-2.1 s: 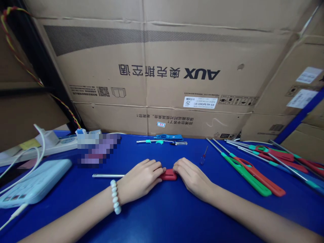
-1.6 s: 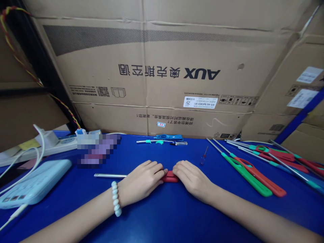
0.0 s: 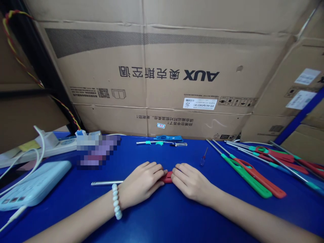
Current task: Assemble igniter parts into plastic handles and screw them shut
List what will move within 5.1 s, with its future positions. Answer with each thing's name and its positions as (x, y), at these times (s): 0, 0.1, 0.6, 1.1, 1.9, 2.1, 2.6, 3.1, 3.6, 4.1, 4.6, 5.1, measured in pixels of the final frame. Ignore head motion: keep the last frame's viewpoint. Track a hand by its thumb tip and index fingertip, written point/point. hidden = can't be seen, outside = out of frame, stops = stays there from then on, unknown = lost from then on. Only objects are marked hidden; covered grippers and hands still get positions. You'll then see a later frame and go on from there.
red long-neck lighter: (167, 178) (167, 177) (168, 177) (167, 176) (167, 176) (167, 176) (167, 176) (167, 176) (167, 176) (167, 176) (166, 172) (167, 170)
left hand: (164, 181)/(165, 178) (164, 181)/(166, 177) (164, 181)/(166, 176) (164, 179)/(166, 175) (164, 180)/(166, 175) (164, 181)/(166, 176) (163, 181)/(166, 175) (164, 181)/(165, 176) (164, 181)/(166, 175) (165, 180)/(166, 175) (162, 176)/(167, 171) (164, 172)/(168, 167)
right hand: (175, 178)/(174, 179) (175, 177)/(175, 179) (179, 172)/(174, 175) (179, 172)/(173, 174) (176, 172)/(174, 176) (177, 169)/(176, 175) (179, 170)/(175, 175) (179, 172)/(174, 174) (178, 176)/(174, 178) (179, 174)/(175, 179) (181, 168)/(176, 172) (181, 166)/(174, 168)

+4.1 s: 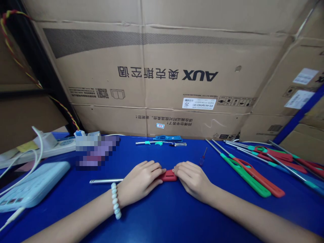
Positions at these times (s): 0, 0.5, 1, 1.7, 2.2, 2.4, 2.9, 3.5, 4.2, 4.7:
red long-neck lighter: (166, 176) (165, 173) (166, 170) (167, 166) (168, 168) (172, 170) (174, 172) (176, 175) (179, 179) (180, 179)
small red screwdriver: (203, 157) (203, 157) (203, 157) (203, 157) (198, 157) (195, 157) (193, 149) (191, 153) (190, 159) (193, 160)
left hand: (164, 180)/(165, 175) (162, 176)/(167, 171) (163, 173)/(168, 168) (174, 167)/(176, 162) (175, 171)/(177, 166) (172, 172)/(180, 168) (174, 173)/(183, 170) (175, 176)/(185, 172) (179, 182)/(186, 176) (180, 182)/(187, 176)
right hand: (178, 175)/(174, 179) (180, 169)/(175, 173) (180, 166)/(173, 168) (191, 160)/(182, 158) (205, 159)/(190, 159) (198, 157)/(193, 160) (193, 148)/(191, 148) (190, 153)/(190, 151) (191, 156)/(186, 153) (193, 157)/(186, 155)

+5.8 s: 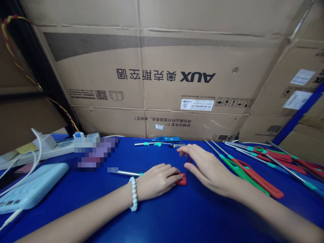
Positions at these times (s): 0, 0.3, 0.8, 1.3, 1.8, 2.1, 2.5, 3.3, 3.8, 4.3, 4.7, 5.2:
small red screwdriver: (188, 160) (189, 160) (189, 158) (189, 164) (189, 162) (187, 159) (186, 163) (189, 159) (189, 159) (190, 157) (196, 162) (203, 167)
left hand: (178, 183)/(184, 178) (178, 183)/(184, 178) (177, 183)/(183, 177) (178, 183)/(184, 177) (177, 183)/(184, 177) (176, 183)/(184, 177) (177, 183)/(184, 177) (177, 183)/(184, 177) (178, 183)/(184, 177) (178, 183)/(179, 180) (179, 192)/(187, 185) (175, 193)/(176, 194)
right hand: (186, 163)/(179, 156) (186, 162)/(183, 157) (188, 160)/(182, 157) (189, 163)/(183, 164) (189, 161)/(187, 162) (189, 161)/(182, 156) (188, 161)/(183, 160) (185, 159)/(182, 152) (190, 158)/(187, 159) (186, 156)/(188, 158) (185, 170)/(178, 170) (177, 187)/(180, 187)

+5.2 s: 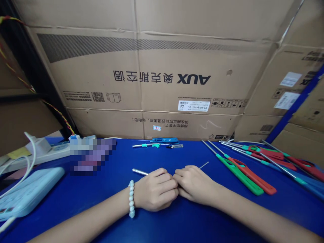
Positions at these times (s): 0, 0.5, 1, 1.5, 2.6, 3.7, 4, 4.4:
red long-neck lighter: (177, 187) (228, 183) (229, 175) stops
small red screwdriver: (200, 167) (236, 161) (236, 156) (198, 153) (200, 158) (205, 168) stops
blue handle cover half: (165, 139) (165, 139) (165, 139) (165, 139) (168, 140) (166, 151) (165, 170) (164, 176)
blue handle base half: (166, 142) (166, 142) (166, 142) (166, 142) (168, 142) (167, 155) (167, 174) (166, 182)
metal nozzle tube with green collar and wires: (144, 145) (144, 145) (144, 145) (144, 145) (141, 146) (132, 158) (122, 179) (114, 189)
green plastic trigger: (155, 145) (155, 145) (155, 145) (155, 145) hidden (154, 161) (151, 184) (149, 194)
small clear gas canister: (177, 146) (177, 146) (177, 146) (177, 146) (177, 146) (175, 158) (176, 178) (178, 185)
left hand: (174, 194)/(175, 195) (175, 193)/(175, 194) (175, 192)/(174, 194) (175, 192)/(174, 194) (161, 148)/(163, 142) (156, 156)/(156, 157) (154, 176)/(155, 177) (154, 181)/(153, 184)
right hand: (176, 187)/(179, 188) (208, 166)/(207, 167) (215, 157)/(214, 159) (188, 165)/(184, 166) (185, 171)/(178, 169) (179, 174)/(172, 170) (178, 172)/(173, 166) (177, 172)/(173, 168)

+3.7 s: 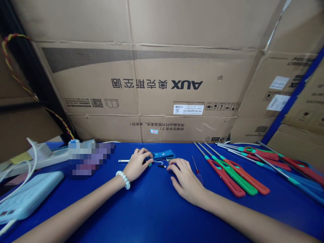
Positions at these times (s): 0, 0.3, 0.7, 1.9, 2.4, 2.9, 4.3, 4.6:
blue handle cover half: (161, 154) (159, 172) (158, 178) (157, 162) (152, 161) stops
blue handle base half: (161, 157) (160, 175) (158, 182) (158, 176) stops
metal nozzle tube with green collar and wires: (129, 161) (118, 181) (110, 191) (120, 189) stops
green plastic trigger: (150, 164) (146, 186) (143, 195) stops
small clear gas canister: (171, 161) (171, 180) (172, 186) (173, 186) (172, 186) (175, 169) (175, 174) (176, 178)
left hand: (153, 159)/(153, 160) (150, 178)/(151, 179) (149, 183)/(149, 186) (154, 159)/(155, 160) (160, 161)/(159, 164) (169, 165)/(169, 165) (173, 174)/(169, 172) (174, 174)/(172, 175)
right hand: (174, 176)/(168, 172) (173, 174)/(168, 168) (171, 174)/(168, 170) (178, 183)/(174, 186) (172, 188)/(172, 189) (176, 171)/(173, 169) (174, 176)/(173, 178) (176, 176)/(174, 180)

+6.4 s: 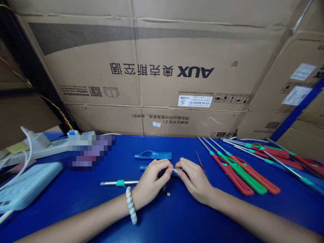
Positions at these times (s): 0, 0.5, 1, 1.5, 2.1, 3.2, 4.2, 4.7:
small clear gas canister: (177, 170) (177, 172) (176, 172) (177, 172) (179, 164) (178, 163) (173, 173) (173, 174)
left hand: (173, 168)/(171, 178) (173, 169)/(170, 178) (171, 169)/(168, 180) (171, 171)/(168, 181) (167, 158)/(167, 163) (168, 177)/(166, 183) (166, 172)/(167, 177) (166, 172)/(166, 177)
right hand: (178, 170)/(176, 174) (177, 170)/(177, 175) (176, 171)/(176, 176) (176, 172)/(176, 177) (179, 163)/(178, 169) (180, 165)/(176, 166) (173, 176)/(172, 175) (173, 177)/(172, 176)

